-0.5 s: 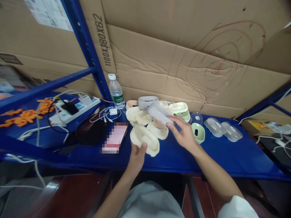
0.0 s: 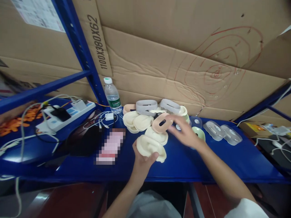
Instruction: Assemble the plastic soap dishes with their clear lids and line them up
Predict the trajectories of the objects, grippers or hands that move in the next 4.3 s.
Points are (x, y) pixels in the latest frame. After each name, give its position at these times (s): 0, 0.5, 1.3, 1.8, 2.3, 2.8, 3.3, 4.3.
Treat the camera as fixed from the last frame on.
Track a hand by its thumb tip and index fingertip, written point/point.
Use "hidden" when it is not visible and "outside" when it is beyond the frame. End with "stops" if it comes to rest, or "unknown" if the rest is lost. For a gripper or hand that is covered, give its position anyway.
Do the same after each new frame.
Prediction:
cream soap dish base: (151, 148) (158, 102) (152, 101) stops
green slotted soap tray: (199, 134) (199, 134) (188, 149) (165, 154) (194, 135) (197, 145) stops
gray slotted soap tray: (214, 131) (214, 131) (214, 131) (214, 131) (214, 131) (219, 146) (162, 153) (165, 148)
cream soap dish base: hidden hidden hidden hidden hidden hidden (155, 161) (156, 154)
clear plastic lid: (214, 130) (214, 130) (214, 130) (214, 130) (214, 130) (219, 144) (165, 148) (197, 122)
left hand: (156, 150)/(141, 137) (158, 155)/(151, 142) (163, 160)/(159, 147) (160, 155)/(152, 141) (159, 158)/(157, 145) (166, 163)/(168, 155) (154, 157)/(158, 149) (163, 151)/(160, 143)
right hand: (169, 129)/(165, 119) (166, 106)/(161, 103) (188, 169)/(189, 159) (170, 178)/(169, 164) (199, 144)/(200, 137) (217, 149)/(227, 149) (175, 160)/(177, 152) (201, 129)/(202, 123)

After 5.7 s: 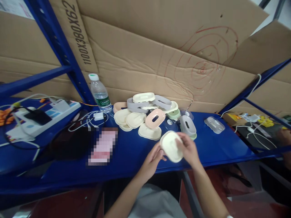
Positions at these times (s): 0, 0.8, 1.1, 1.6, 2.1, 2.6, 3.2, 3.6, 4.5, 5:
cream soap dish base: (172, 146) (188, 113) stops
gray slotted soap tray: (215, 125) (213, 130) (170, 151) (158, 153) (157, 136) (145, 145) (149, 94) (147, 95) stops
clear plastic lid: (215, 124) (214, 128) (170, 147) (168, 102) (165, 100) stops
cream soap dish base: hidden hidden hidden (158, 152) (157, 142) (150, 142) (142, 143) (136, 141) (123, 104) (123, 105)
left hand: (164, 149)/(166, 141) (165, 152)/(170, 155) (168, 164)/(159, 137) (149, 150)/(151, 136) (150, 146)/(146, 135) (145, 146)/(140, 136) (146, 144)/(131, 132) (138, 142)/(127, 134) (141, 142)/(140, 137) (146, 144)/(146, 142)
right hand: (181, 137)/(181, 131) (212, 128)/(217, 127) (177, 159)/(181, 141) (169, 103)/(169, 96) (162, 146)/(154, 138) (148, 157)/(143, 142) (149, 102)/(146, 97) (142, 142)/(135, 131) (127, 113)/(119, 103) (153, 137)/(146, 135)

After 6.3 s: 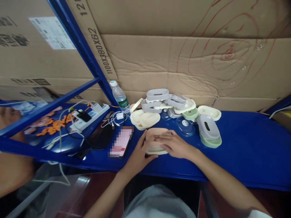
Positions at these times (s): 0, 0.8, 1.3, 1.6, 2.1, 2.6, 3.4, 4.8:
green slotted soap tray: (211, 142) (211, 142) (211, 142) (211, 142) (211, 142) (211, 142) (196, 143) (172, 152)
gray slotted soap tray: (208, 127) (208, 127) (208, 127) (208, 127) (208, 127) (208, 127) (200, 129) (165, 136)
pink slotted soap tray: (157, 139) (154, 137) (157, 142) (153, 141) (157, 148) (184, 164) (237, 138) (237, 138)
cream soap dish base: (157, 150) (156, 139) (159, 143) (156, 142) hidden hidden hidden hidden
clear plastic lid: (186, 127) (186, 124) (165, 126) (155, 138) (160, 146) (187, 161) (239, 135) (239, 135)
left hand: (155, 154)/(152, 134) (153, 150)/(155, 142) (154, 152)/(144, 130) (153, 151)/(145, 131) (156, 157)/(154, 139) (157, 160)/(161, 146) (156, 157)/(160, 146) (162, 149)/(166, 140)
right hand: (160, 145)/(153, 141) (177, 127)/(178, 119) (168, 134)/(164, 124) (163, 145)/(154, 140) (168, 158)/(159, 149) (194, 180)/(191, 164) (195, 141)/(196, 135) (174, 159)/(171, 145)

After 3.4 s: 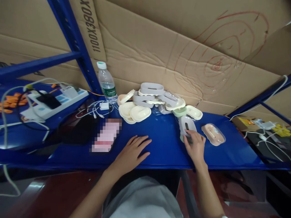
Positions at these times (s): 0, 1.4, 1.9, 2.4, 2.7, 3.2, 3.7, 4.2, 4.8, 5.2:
green slotted soap tray: (183, 139) (162, 146) (168, 136) (170, 141) (156, 146) (148, 147) (151, 147) stops
gray slotted soap tray: (187, 127) (156, 132) (151, 125) stops
clear plastic lid: (172, 96) (172, 96) (172, 96) (172, 96) (172, 96) (172, 96) (172, 96) (172, 96) (171, 101) (165, 107)
cream soap dish base: (127, 96) (127, 96) (132, 93) (153, 149) (145, 153) (149, 146) stops
left hand: (147, 152)/(152, 141) (155, 143)/(159, 135) (128, 101)/(129, 97) (145, 168)/(153, 150) (146, 160)/(146, 138) (141, 159)/(145, 148) (143, 161)/(146, 149) (145, 159)/(146, 148) stops
right hand: (183, 137)/(184, 132) (165, 152)/(163, 139) (168, 147)/(166, 139) (170, 151)/(170, 144) (157, 159)/(152, 152) (156, 145)/(151, 134) (163, 147)/(161, 133) (178, 108)/(182, 99) (172, 109)/(175, 97) (170, 107)/(170, 96)

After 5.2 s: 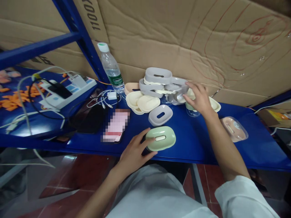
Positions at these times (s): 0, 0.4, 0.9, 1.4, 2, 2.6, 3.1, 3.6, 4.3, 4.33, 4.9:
green slotted soap tray: (161, 138) (161, 138) (160, 139) (160, 142) (157, 143) (165, 148) (213, 127) (220, 130) stops
clear plastic lid: (193, 112) (193, 112) (193, 112) (193, 112) (193, 112) (193, 112) (193, 112) (195, 110) (187, 130) (187, 129) (186, 127)
clear plastic lid: (176, 96) (160, 115) (176, 118) (161, 138) (157, 140) (166, 145) (215, 125) (221, 127) stops
left hand: (154, 151)/(155, 140) (154, 150)/(155, 139) (153, 152)/(153, 134) (154, 153)/(152, 130) (153, 153)/(152, 131) (155, 154)/(157, 135) (153, 145)/(155, 139) (152, 145)/(155, 140) (152, 143)/(156, 134) (153, 142)/(157, 132) (156, 126)/(156, 117)
right hand: (182, 96)/(184, 83) (175, 117)/(171, 110) (185, 116)/(178, 112) (162, 142)/(155, 131) (158, 156)/(148, 146) (166, 157)/(161, 144) (212, 131)/(215, 122) (189, 109)/(198, 108) (192, 141)/(193, 133) (192, 141)/(192, 132) (194, 139)/(192, 129)

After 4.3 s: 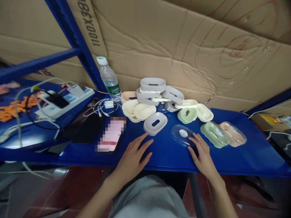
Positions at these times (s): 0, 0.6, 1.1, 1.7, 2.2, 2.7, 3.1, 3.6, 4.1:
gray slotted soap tray: (156, 123) (156, 123) (156, 123) (156, 123) (156, 123) (156, 123) (156, 123) (156, 123) (156, 132)
clear plastic lid: (183, 135) (183, 134) (183, 133) (183, 133) (183, 133) (184, 134) (186, 134) (186, 135) (189, 136)
cream soap dish base: (161, 99) (161, 99) (161, 99) (164, 99) (160, 100) (158, 98) (171, 148) (164, 157) (146, 158)
left hand: (149, 150)/(153, 140) (152, 134)/(151, 125) (152, 108)/(151, 103) (158, 100)/(159, 99) (157, 102)/(156, 99) (153, 93)/(151, 94) (158, 153)/(158, 150) (156, 170)/(156, 169) (137, 172)/(139, 169)
right hand: (189, 147)/(188, 138) (190, 146)/(188, 135) (189, 146)/(188, 135) (189, 145)/(188, 135) (189, 146)/(188, 135) (188, 146)/(190, 134) (192, 146)/(191, 134) (192, 147)/(190, 135) (165, 138)/(160, 134)

